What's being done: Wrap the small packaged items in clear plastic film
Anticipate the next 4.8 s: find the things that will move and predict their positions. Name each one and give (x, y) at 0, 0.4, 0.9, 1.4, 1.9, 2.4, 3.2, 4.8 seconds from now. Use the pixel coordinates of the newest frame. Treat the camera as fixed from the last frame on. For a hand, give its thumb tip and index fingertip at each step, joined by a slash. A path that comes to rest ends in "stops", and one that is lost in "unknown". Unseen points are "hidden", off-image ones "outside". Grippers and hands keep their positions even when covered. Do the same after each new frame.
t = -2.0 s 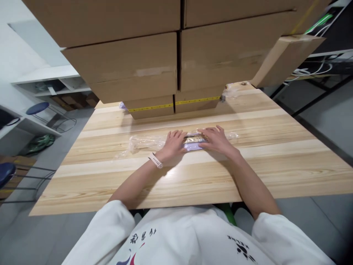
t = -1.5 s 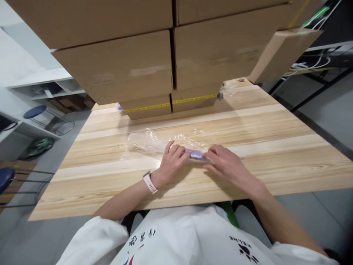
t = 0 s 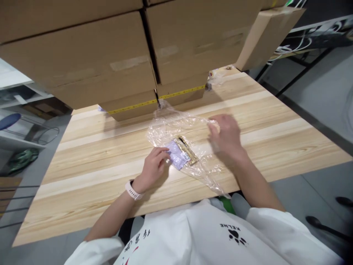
clear plastic film sheet: (186, 138) (190, 139) (180, 145) (178, 145) (182, 146) (180, 153) (182, 150) (230, 82)
plain lavender packet: (176, 155) (179, 159) (169, 154) (168, 155) (170, 161) (166, 164) (191, 154) (230, 85)
gold foil sachet: (187, 150) (187, 153) (180, 149) (179, 150) (175, 164) (166, 169) (187, 163) (224, 87)
left hand: (165, 159)/(172, 160) (176, 151)/(188, 141) (136, 169)/(145, 171) (163, 158)/(155, 146) (177, 153)/(173, 151) (170, 163)/(164, 158) (183, 156)/(179, 146) (164, 149)/(167, 149)
right hand: (210, 126)/(207, 122) (188, 154)/(186, 151) (180, 161)/(175, 157) (180, 163)/(177, 152) (179, 160)/(174, 155) (204, 135)/(204, 133) (185, 161)/(185, 154) (221, 81)/(225, 78)

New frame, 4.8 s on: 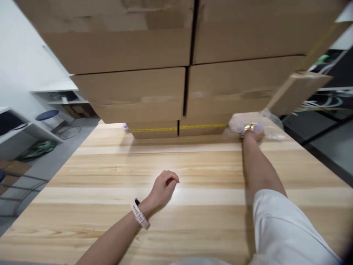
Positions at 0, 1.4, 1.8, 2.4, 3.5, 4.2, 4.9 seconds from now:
clear plastic film sheet: (255, 125) (245, 119) stops
plain lavender packet: (256, 129) (236, 119) stops
patterned purple packet: (126, 127) (126, 127) (126, 131) (125, 136) (174, 178) (176, 176) (170, 173)
clear plastic film sheet: hidden (123, 130) (124, 134) (126, 138) (178, 171) (182, 173) (183, 175)
small red and white packet: hidden hidden hidden hidden (187, 203) (186, 204) (212, 153)
clear plastic film sheet: hidden hidden hidden hidden (186, 203) (186, 204) (214, 153)
left hand: (175, 181)/(179, 182) (124, 139)/(122, 132) unknown
right hand: (245, 122)/(249, 120) (227, 144)/(227, 140) (219, 147)/(221, 144) (219, 148)/(218, 147) (185, 205)/(181, 183) (184, 213)/(180, 192) (208, 155)/(215, 146)

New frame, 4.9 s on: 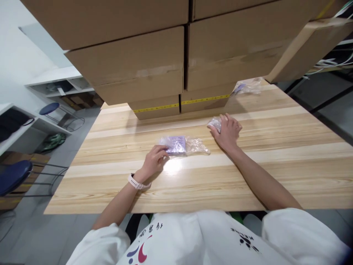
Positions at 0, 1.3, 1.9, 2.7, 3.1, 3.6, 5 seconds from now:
patterned purple packet: (175, 145) (173, 149) (171, 153) (174, 162) (174, 161) (182, 156) (176, 162)
clear plastic film sheet: (188, 146) (169, 148) (177, 171) (185, 171) (192, 163) (197, 157) (189, 155)
left hand: (165, 156)/(168, 157) (169, 155)/(167, 143) (168, 153)/(171, 150) (167, 151)/(178, 150) (176, 161)/(174, 149) (183, 173)/(196, 162) (159, 143)/(159, 146)
right hand: (210, 127)/(217, 119) (179, 153)/(181, 150) (185, 152)/(188, 143) (189, 150)/(186, 149) (215, 145)/(218, 146) (197, 158)/(190, 149) (182, 179)/(178, 158)

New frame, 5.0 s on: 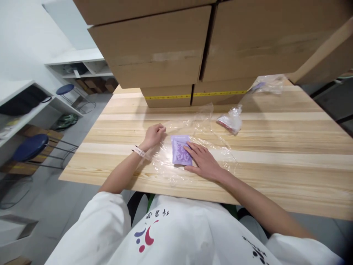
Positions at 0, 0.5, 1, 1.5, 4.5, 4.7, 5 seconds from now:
patterned purple packet: (181, 149) (180, 151) (180, 150) (180, 150) (261, 85) (263, 83) (263, 83)
clear plastic film sheet: (194, 146) (188, 148) (190, 149) (190, 146) (264, 92) (265, 89) (265, 89)
left hand: (166, 131)/(166, 134) (150, 142)/(143, 150) (158, 148)/(156, 146) (150, 143)/(146, 144) unknown
right hand: (185, 167)/(183, 147) (181, 172)/(179, 152) (163, 179)/(156, 181) (169, 179)/(162, 181) (267, 85)/(276, 82) (268, 99)/(260, 99) (217, 126)/(222, 121)

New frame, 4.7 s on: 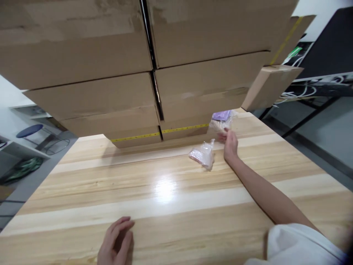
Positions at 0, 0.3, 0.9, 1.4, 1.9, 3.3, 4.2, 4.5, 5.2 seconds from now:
small red and white packet: (199, 158) (195, 159) (156, 185) (149, 186) (168, 197) (171, 183) (172, 204) (170, 204) (171, 208)
clear plastic film sheet: (204, 155) (196, 157) (164, 187) (155, 205) (176, 194) (175, 182) (177, 203) (175, 204) (178, 217)
left hand: (130, 229)/(131, 222) (158, 200)/(159, 193) (151, 178)/(155, 175) (145, 172)/(147, 176) (157, 220)/(167, 207) (162, 188)/(164, 174) (157, 205)/(157, 206) (156, 204)/(156, 206) (161, 237)/(152, 241)
right hand: (228, 131)/(224, 130) (188, 165)/(194, 157) (167, 197)/(170, 188) (173, 202)/(172, 180) (203, 163)/(204, 163) (178, 184)/(174, 174) (188, 202)/(187, 206) (179, 216)/(175, 194) (182, 244)/(185, 257)

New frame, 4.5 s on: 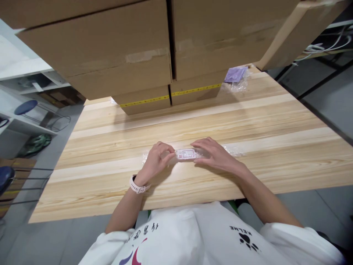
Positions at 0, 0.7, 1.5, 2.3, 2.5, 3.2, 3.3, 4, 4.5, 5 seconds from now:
small red and white packet: (186, 154) (187, 157) (188, 146) hidden hidden (190, 154) (189, 153) (197, 147) (203, 143) (201, 145)
clear plastic film sheet: (190, 153) (194, 162) (187, 155) (189, 162) (190, 165) (192, 166) (190, 162) (180, 149) (182, 145) (182, 147)
left hand: (175, 153)/(174, 155) (181, 174)/(174, 178) (181, 169)/(180, 174) (162, 150)/(165, 140) (159, 146)/(161, 140) (171, 134)/(171, 138) (168, 132)/(167, 135) (185, 171)/(188, 169) (174, 169)/(178, 175) (172, 170)/(182, 177)
right hand: (194, 162)/(190, 147) (199, 177)/(201, 185) (190, 137)/(188, 138) (182, 152)/(176, 150) (182, 157)/(178, 152) (175, 134)/(176, 136) (180, 131)/(181, 132) (185, 166)/(185, 161) (214, 149)/(212, 150) (205, 177)/(196, 177)

